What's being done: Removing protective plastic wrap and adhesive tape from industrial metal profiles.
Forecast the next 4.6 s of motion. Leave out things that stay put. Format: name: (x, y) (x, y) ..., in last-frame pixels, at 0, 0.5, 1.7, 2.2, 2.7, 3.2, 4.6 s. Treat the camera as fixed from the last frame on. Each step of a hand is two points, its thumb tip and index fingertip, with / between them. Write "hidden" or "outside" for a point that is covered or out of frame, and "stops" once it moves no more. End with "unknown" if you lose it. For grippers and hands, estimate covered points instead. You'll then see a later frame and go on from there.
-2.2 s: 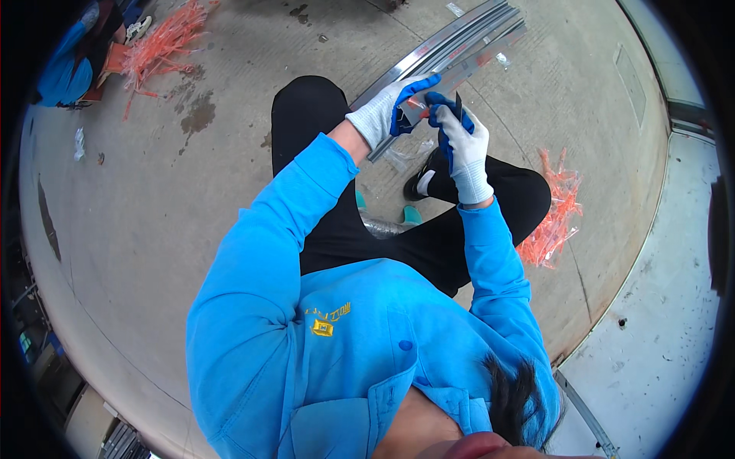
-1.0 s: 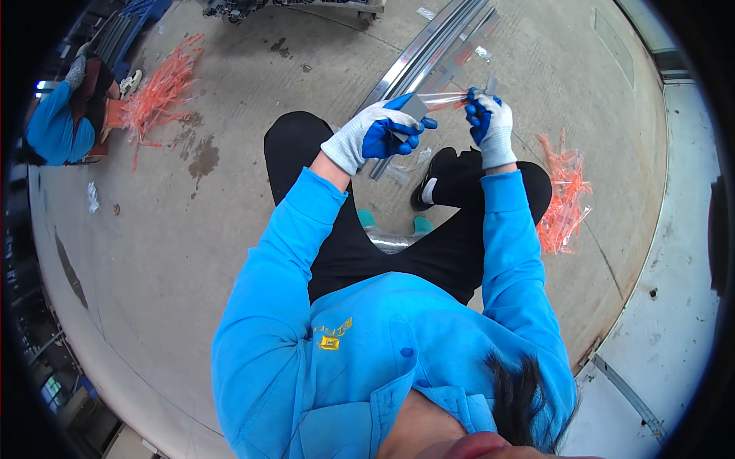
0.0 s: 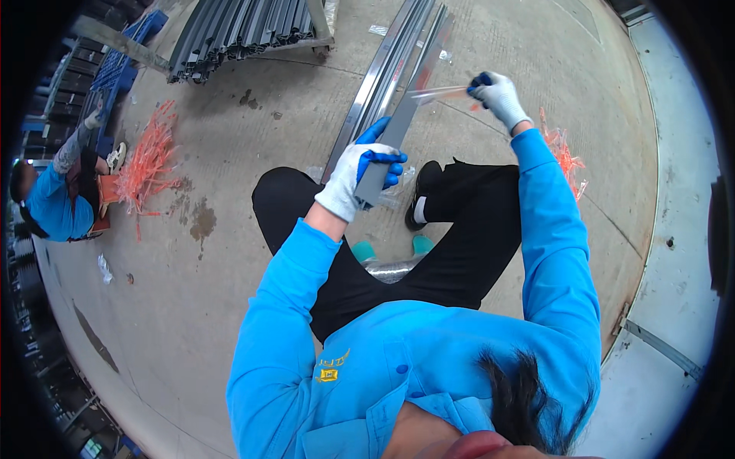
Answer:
long gray metal profile: (411, 101) (447, 110) (268, 74) (314, 88) (353, 74) (360, 90) (193, 186)
clear and orange film strip: (442, 91) (496, 96) (447, 51) (554, 113) (516, 89) (529, 138) hidden
left hand: (388, 153)/(388, 128) (367, 205)/(376, 156) (197, 136)/(195, 120) (175, 163)/(175, 148) (204, 128)/(208, 114) (199, 128)/(203, 112) (158, 286)/(156, 282)
right hand: (476, 93)/(476, 91) (579, 102)/(570, 98) (503, 77)/(499, 78) (628, 166)/(623, 157) (532, 87)/(540, 84) (535, 105)/(543, 102) (613, 185)/(615, 182)

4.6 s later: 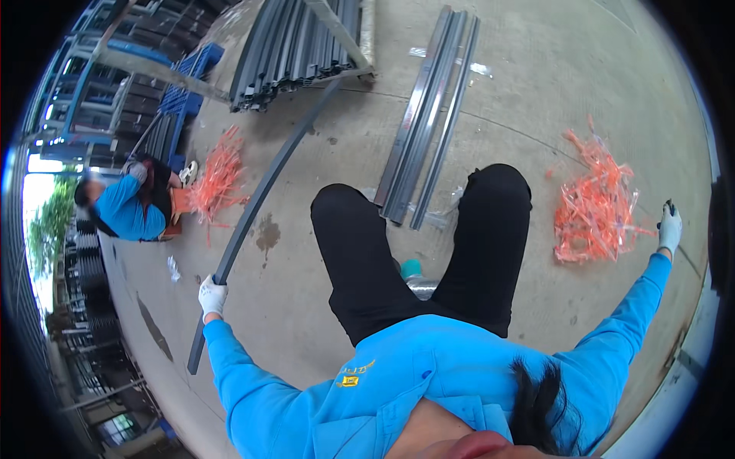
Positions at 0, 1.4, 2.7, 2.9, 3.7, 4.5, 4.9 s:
long gray metal profile: (255, 204) (324, 34) hidden hidden hidden hidden hidden
long gray metal profile: (452, 117) (452, 117) (452, 117) (445, 115) (421, 126) stops
small metal blade: (670, 207) (445, 124) (468, 130) (474, 122) (415, 208) (384, 216) (387, 215)
clear and orange film strip: hidden hidden (444, 79) (447, 91) (405, 140) (401, 132) (402, 130)
left hand: (219, 286)/(218, 283) (325, 103)/(318, 98) (418, 206)/(413, 202) (421, 198)/(416, 194) (392, 159)/(416, 163) (380, 156)/(410, 155) (382, 157)/(412, 157)
right hand: (661, 189)/(664, 186) (443, 126)/(448, 127) (468, 136)/(475, 136) (472, 126)/(478, 127) (415, 219)/(412, 195) (392, 231)/(386, 212) (395, 229)/(391, 210)

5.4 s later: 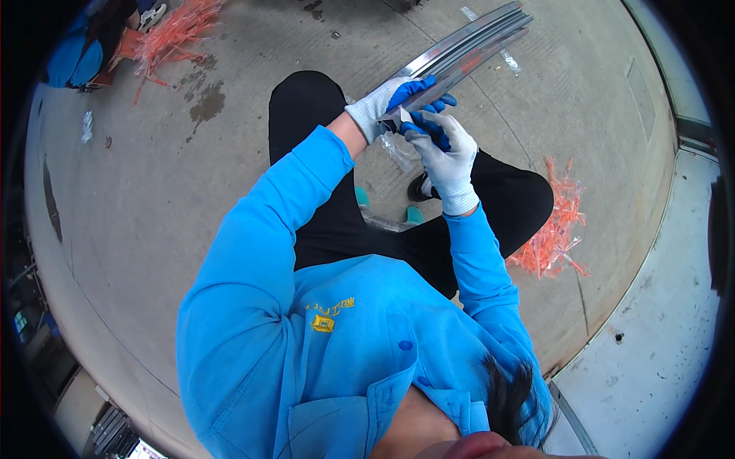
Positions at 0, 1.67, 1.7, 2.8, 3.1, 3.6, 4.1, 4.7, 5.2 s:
long gray metal profile: (455, 73) (466, 75) (467, 74) (512, 107) (484, 54) (462, 26) (434, 11) (400, 15) (381, 27)
small metal blade: (408, 119) (440, 114) (445, 110) hidden hidden hidden (474, 56) hidden hidden
clear and orange film strip: (462, 69) (461, 72) (462, 72) (559, 127) (561, 66) (471, 38) (423, 39) (438, 36) (556, 130)
left hand: (431, 79)/(448, 80) (443, 80)/(451, 87) (443, 80)/(452, 87) (430, 141)/(449, 102) (397, 115)/(416, 62) (305, 37)/outside (363, 2)/outside (295, 12)/(293, 5) (215, 39)/(221, 25)
right hand: (405, 137)/(417, 116) (425, 127)/(435, 111) (431, 124)/(441, 109) (602, 142)/(598, 142) (605, 137)/(599, 124) (482, 34)/(473, 32) (459, 46)/(452, 46) (481, 62)/(478, 61) (634, 223)/(627, 219)

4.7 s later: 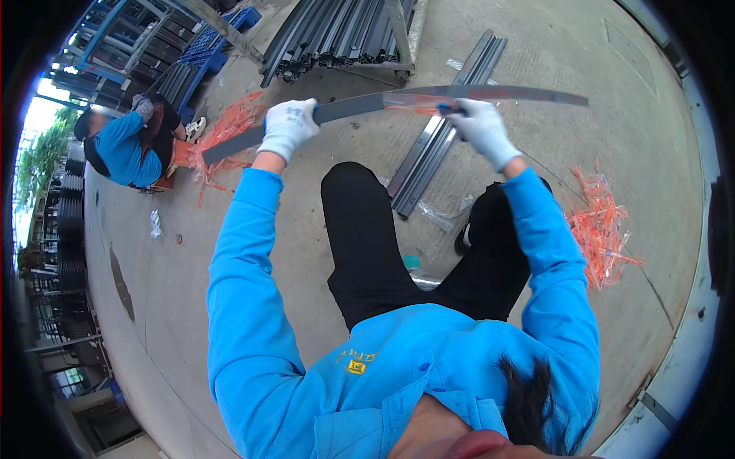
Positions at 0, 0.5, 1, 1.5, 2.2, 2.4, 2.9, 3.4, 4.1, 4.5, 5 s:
long gray metal profile: (385, 100) (372, 116) (397, 111) (404, 126) (420, 111) (404, 93) (385, 98) (353, 126) (292, 116) (273, 121) (362, 26)
small metal blade: hidden hidden (526, 110) (530, 79) (498, 90) (519, 100) (537, 100) hidden hidden hidden hidden
clear and orange film strip: (419, 104) (564, 136) (519, 130) (502, 138) (436, 146) (471, 119) (500, 103) (607, 143) (604, 221) hidden hidden
left hand: (308, 123)/(305, 117) (256, 154)/(257, 143) (283, 133)/(279, 128) (288, 137)/(284, 132) (340, 124)/(345, 109) (337, 121)/(339, 107) (292, 127)/(293, 116) (233, 162)/(234, 146) (217, 205)/(216, 198) (240, 217)/(235, 212) (335, 99)/(323, 83)
right hand: (457, 112)/(457, 111) (665, 183)/(657, 183) (526, 115)/(528, 111) (515, 96)/(512, 88) (494, 101)/(490, 102) (501, 101)/(502, 98) (518, 106)/(521, 98) (680, 186)/(679, 190) (609, 263)/(605, 265) (646, 291)/(652, 294) (478, 124)/(480, 114)

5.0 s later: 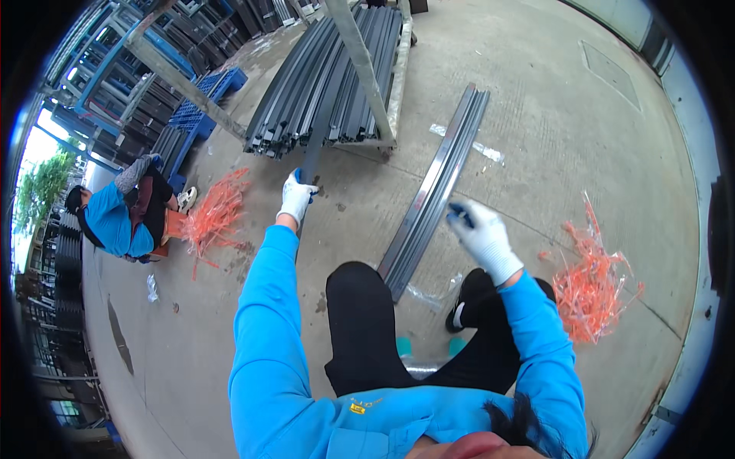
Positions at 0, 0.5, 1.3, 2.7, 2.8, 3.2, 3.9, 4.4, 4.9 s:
long gray metal profile: (441, 189) (441, 189) (441, 189) (441, 189) (441, 189) (418, 187) (432, 199) (432, 199) (434, 190)
long gray metal profile: (450, 193) (450, 193) (450, 193) (450, 193) (429, 195) (426, 182) (444, 202) (447, 202) (450, 192)
small metal blade: hidden (454, 216) (449, 217) (458, 224) (459, 224) (463, 226) (475, 222) (480, 222) (471, 226)
left hand: (305, 189)/(292, 171) (311, 165)/(288, 157) (315, 171)/(303, 158) (395, 293)/(390, 281) (395, 290)/(392, 277) (390, 273)/(388, 261) (412, 285)/(401, 277) (409, 286)/(399, 276) (401, 282)/(398, 278)
right hand: (452, 223)/(454, 208) (451, 223)/(453, 211) (445, 227)/(446, 215) (456, 231)/(459, 223) (456, 232)/(460, 224) (461, 233)/(466, 229) (472, 228)/(475, 223) (478, 229)/(481, 224) (471, 233)/(473, 227)

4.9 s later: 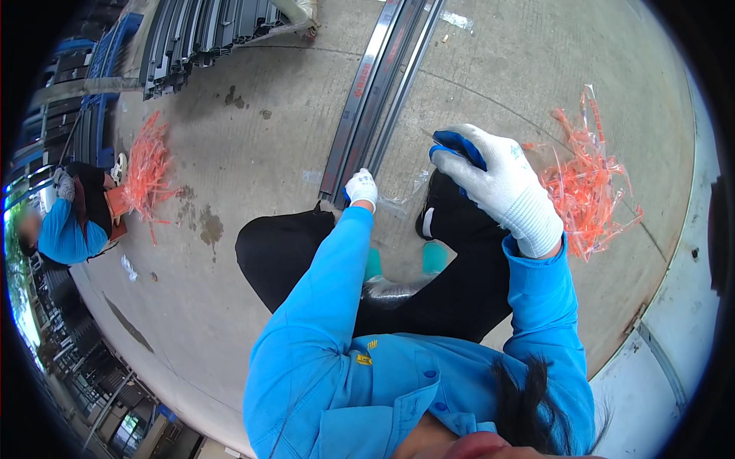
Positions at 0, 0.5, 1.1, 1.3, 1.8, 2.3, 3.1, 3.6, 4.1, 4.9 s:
long gray metal profile: (381, 85) (383, 84) (431, 182) (393, 210) (350, 205) (346, 195) (347, 190) (346, 180) (351, 182) (365, 175)
small metal blade: (444, 145) (451, 131) (480, 119) (443, 167) (358, 273) (354, 263) (344, 259) (337, 244) (385, 255) (390, 210)
left hand: (366, 180)/(363, 174) (365, 182)/(363, 175) (383, 168)/(391, 161) (360, 189)/(387, 183) (339, 195)/(376, 186) (330, 191)/(373, 184) (333, 185)/(375, 181) (333, 182)/(372, 175) (339, 186)/(364, 171) (355, 185)/(378, 172)
right hand: (444, 159)/(448, 144) (447, 147)/(453, 135) (471, 132)/(467, 127) (440, 201)/(439, 184) (369, 289)/(369, 270) (361, 279)/(357, 259) (355, 270)/(351, 256) (346, 259)/(349, 244) (366, 270)/(366, 253) (380, 244)/(382, 224)

